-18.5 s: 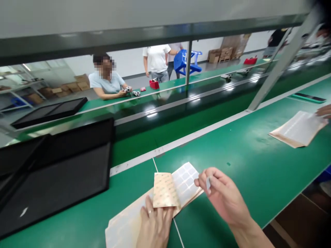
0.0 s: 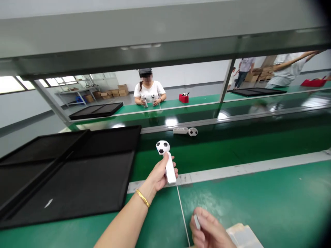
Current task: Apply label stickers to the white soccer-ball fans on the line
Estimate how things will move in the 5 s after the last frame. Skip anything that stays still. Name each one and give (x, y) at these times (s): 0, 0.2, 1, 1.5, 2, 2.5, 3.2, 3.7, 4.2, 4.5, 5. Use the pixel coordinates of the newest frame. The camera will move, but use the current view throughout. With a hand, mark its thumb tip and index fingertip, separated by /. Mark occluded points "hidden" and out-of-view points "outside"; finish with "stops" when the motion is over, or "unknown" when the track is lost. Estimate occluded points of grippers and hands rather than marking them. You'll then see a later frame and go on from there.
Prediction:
small gray label sticker: hidden (204, 226) (197, 194) (190, 183) (199, 185) (190, 208) (191, 210) stops
white soccer-ball handheld fan: (167, 162) (167, 177) (178, 189) (187, 194) (194, 199) (193, 197) (195, 197) stops
left hand: (169, 153)/(175, 160) (166, 167)/(171, 173) (175, 182)/(184, 184) (186, 198)/(203, 213) (196, 213)/(199, 193) (194, 214)/(193, 191) (195, 216)/(194, 193) stops

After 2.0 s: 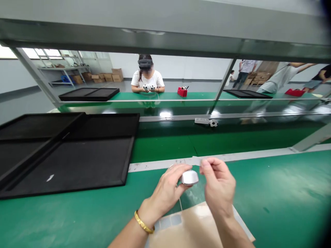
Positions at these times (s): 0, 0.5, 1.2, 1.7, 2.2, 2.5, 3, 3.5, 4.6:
small gray label sticker: (197, 161) (188, 178) (188, 179) (188, 179) (188, 179) (188, 179) (188, 180) (189, 179) (187, 177)
right hand: (202, 162)/(202, 165) (193, 172)/(196, 180) (194, 173)/(197, 179) (193, 173)/(196, 179) (193, 174)/(197, 180) (193, 174)/(197, 179) (193, 174)/(197, 180) (193, 175)/(196, 180) (191, 171)/(189, 172)

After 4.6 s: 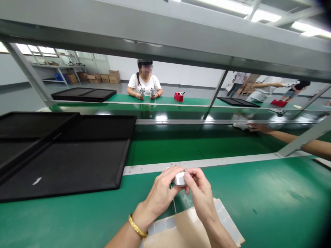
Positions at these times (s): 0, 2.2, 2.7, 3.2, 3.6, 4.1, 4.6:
white soccer-ball handheld fan: (179, 179) (212, 136) stops
white soccer-ball handheld fan: hidden (158, 135) (160, 146) (176, 170) (180, 175) stops
small gray label sticker: hidden hidden hidden (213, 210) (189, 179) (183, 176) (183, 177)
left hand: (183, 185)/(187, 171) (162, 135)/(154, 127) (162, 141)/(161, 139) (183, 174)/(181, 163) (184, 180)/(185, 167) (188, 181)/(187, 169) (188, 181)/(188, 169)

